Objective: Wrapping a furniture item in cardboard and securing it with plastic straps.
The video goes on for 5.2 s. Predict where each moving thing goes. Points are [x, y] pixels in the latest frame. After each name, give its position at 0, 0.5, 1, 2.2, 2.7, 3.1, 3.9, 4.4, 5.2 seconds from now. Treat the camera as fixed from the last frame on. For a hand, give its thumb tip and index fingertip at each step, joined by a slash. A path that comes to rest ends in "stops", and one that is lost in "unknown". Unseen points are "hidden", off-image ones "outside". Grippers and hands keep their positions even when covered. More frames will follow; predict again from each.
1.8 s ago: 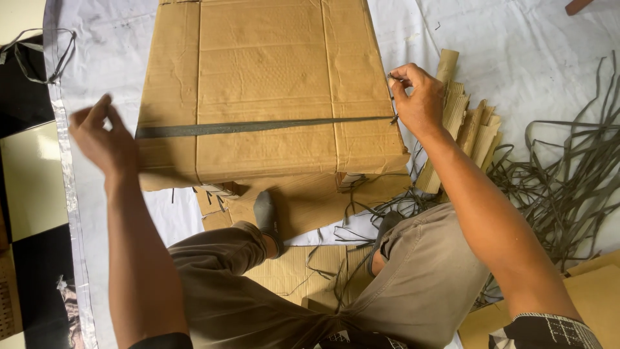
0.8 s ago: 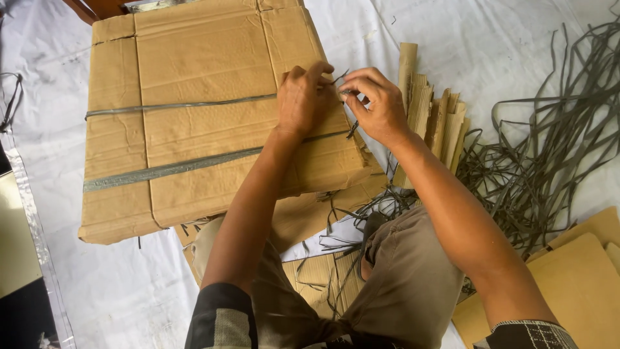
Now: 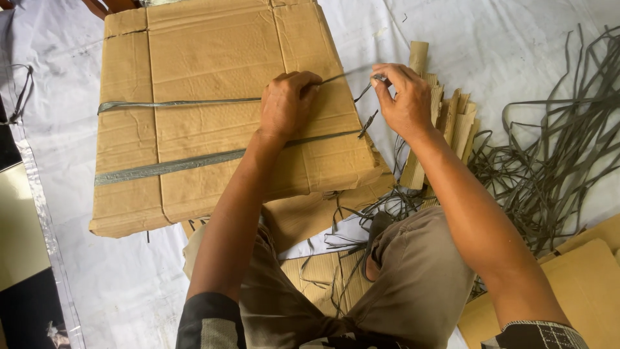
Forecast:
grey plastic strap: [223, 101] [225, 101] [229, 105] [222, 113] stops
left hand: [316, 86]/[318, 82] [326, 96]/[328, 88] [126, 121]/[125, 112] [328, 97]/[334, 78] [343, 92]/[343, 88] [345, 89]/[346, 85] [346, 87]/[346, 85] [332, 81]/[330, 79] [343, 89]/[344, 84]
right hand: [375, 78]/[377, 75] [353, 92]/[352, 88] [350, 93]/[350, 89] [358, 81]/[363, 83] [357, 81]/[359, 80] [355, 82]/[358, 80] [356, 91]/[356, 88] [373, 81]/[373, 85] [379, 71]/[381, 72]

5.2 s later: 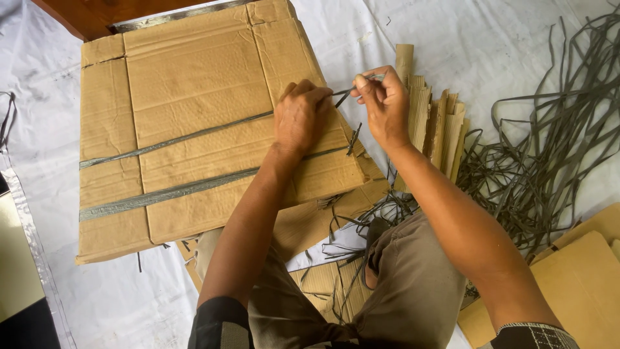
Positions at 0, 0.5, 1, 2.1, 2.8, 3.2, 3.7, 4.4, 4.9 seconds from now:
left hand: [326, 98]/[327, 93] [339, 106]/[337, 101] [332, 91]/[326, 92] [329, 106]/[334, 97] [320, 82]/[320, 93] [325, 81]/[325, 95] [325, 75]/[322, 94] [340, 77]/[344, 80] [323, 102]/[330, 90]
right hand: [360, 78]/[362, 79] [344, 90]/[348, 81] [336, 99]/[341, 94] [335, 91]/[329, 98] [330, 92]/[334, 101] [341, 96]/[343, 88] [340, 96]/[348, 107] [336, 108]/[330, 102] [332, 100]/[332, 107]

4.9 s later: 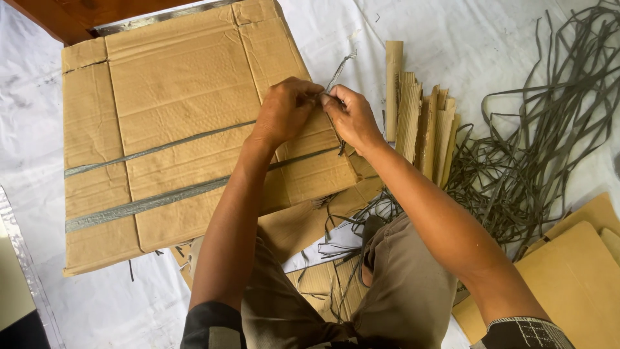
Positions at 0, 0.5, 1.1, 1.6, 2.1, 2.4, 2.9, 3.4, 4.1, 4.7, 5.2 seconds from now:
grey plastic strap: [196, 137] [195, 139] [194, 138] [193, 137] [193, 136] [193, 137] [192, 136] [190, 136] [190, 134] [189, 128] [185, 119]
left hand: [313, 101]/[320, 89] [313, 99]/[312, 93] [313, 98]/[311, 92] [313, 97]/[312, 92] [309, 94]/[306, 84] [316, 89]/[311, 94] [316, 90]/[308, 93] [309, 91]/[302, 90] [308, 86]/[305, 86] [332, 102]/[319, 82] [413, 166]/[418, 153]
right hand: [322, 99]/[323, 107] [322, 96]/[328, 96] [324, 94]/[327, 91] [321, 99]/[321, 93] [325, 102]/[321, 103] [325, 99]/[320, 100] [326, 104]/[324, 105] [332, 118]/[337, 120] [336, 127]/[339, 127] [364, 122]/[367, 122] [420, 153]/[423, 150]

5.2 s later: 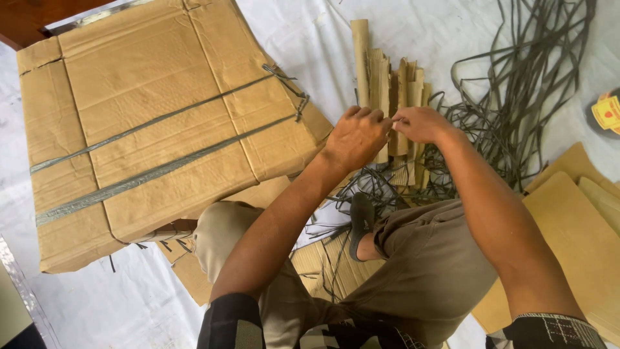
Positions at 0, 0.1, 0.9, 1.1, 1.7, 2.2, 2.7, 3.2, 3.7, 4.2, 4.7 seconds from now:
grey plastic strap: hidden hidden hidden hidden hidden [410, 186] [396, 171] [404, 149] [377, 173] [328, 160] [236, 211]
left hand: [383, 136]/[387, 122] [391, 145]/[392, 136] [370, 200]/[368, 194] [364, 207]/[361, 203] [360, 215]/[359, 212] [373, 208]/[377, 200] [385, 178]/[382, 185] [367, 151]/[359, 159] [371, 177]/[368, 175] [320, 167]/[317, 162] [233, 214]/[234, 212]
right hand: [395, 126]/[399, 123] [406, 127]/[407, 122] [474, 154]/[472, 155] [478, 173]/[474, 176] [460, 211]/[453, 190] [429, 194]/[435, 197] [407, 172]/[413, 171] [450, 146]/[456, 148] [378, 161]/[371, 156] [333, 167]/[333, 161] [249, 212]/[243, 208]

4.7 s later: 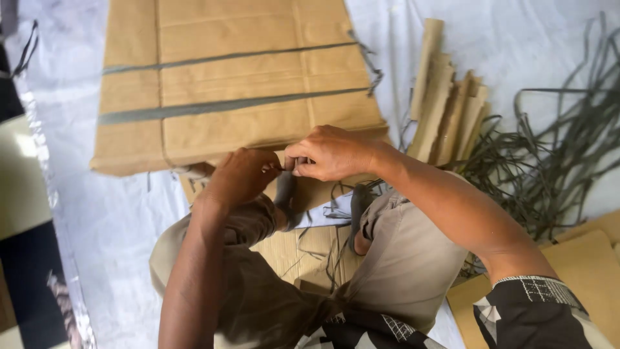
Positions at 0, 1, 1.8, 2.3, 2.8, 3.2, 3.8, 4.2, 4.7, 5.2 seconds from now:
grey plastic strap: [283, 169] hidden hidden [258, 148] [201, 168] [247, 178] [242, 171] [234, 167] [235, 170] [215, 164]
left hand: [277, 171]/[278, 171] [156, 142]/[161, 139] [125, 130]/[139, 129] [144, 162]/[149, 163] [274, 172]/[274, 170] [337, 171]/[336, 175] [320, 157]/[314, 161] [323, 165]/[317, 147] [299, 140]/[296, 140] [300, 129]/[298, 123]
right hand: [298, 172]/[292, 167] [198, 146]/[203, 151] [211, 141]/[206, 145] [269, 156]/[267, 154] [296, 156]/[304, 154] [332, 164]/[336, 159] [374, 139]/[380, 144] [351, 152]/[357, 152] [372, 130]/[373, 123] [347, 123]/[346, 102]

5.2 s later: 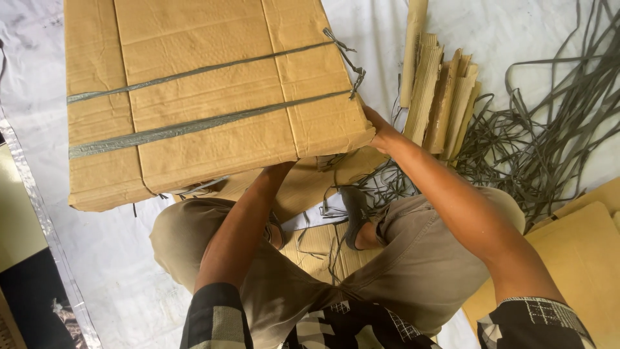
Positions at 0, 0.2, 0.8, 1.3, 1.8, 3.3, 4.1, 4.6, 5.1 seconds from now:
grey plastic strap: [208, 184] [217, 185] [219, 182] [200, 215] [171, 225] [208, 27] stops
left hand: [294, 138]/[291, 131] [272, 154]/[270, 145] [288, 144]/[288, 132] [257, 169]/[257, 158] [165, 215]/[171, 216] [328, 3]/outside [322, 6]/[325, 1] [323, 7]/[324, 4] [327, 12]/[331, 2]
right hand: [343, 129]/[340, 106] [346, 126]/[343, 104] [352, 94]/[341, 98] [387, 28]/[385, 34] [345, 21]/[341, 12] [345, 22]/[342, 8] outside outside outside

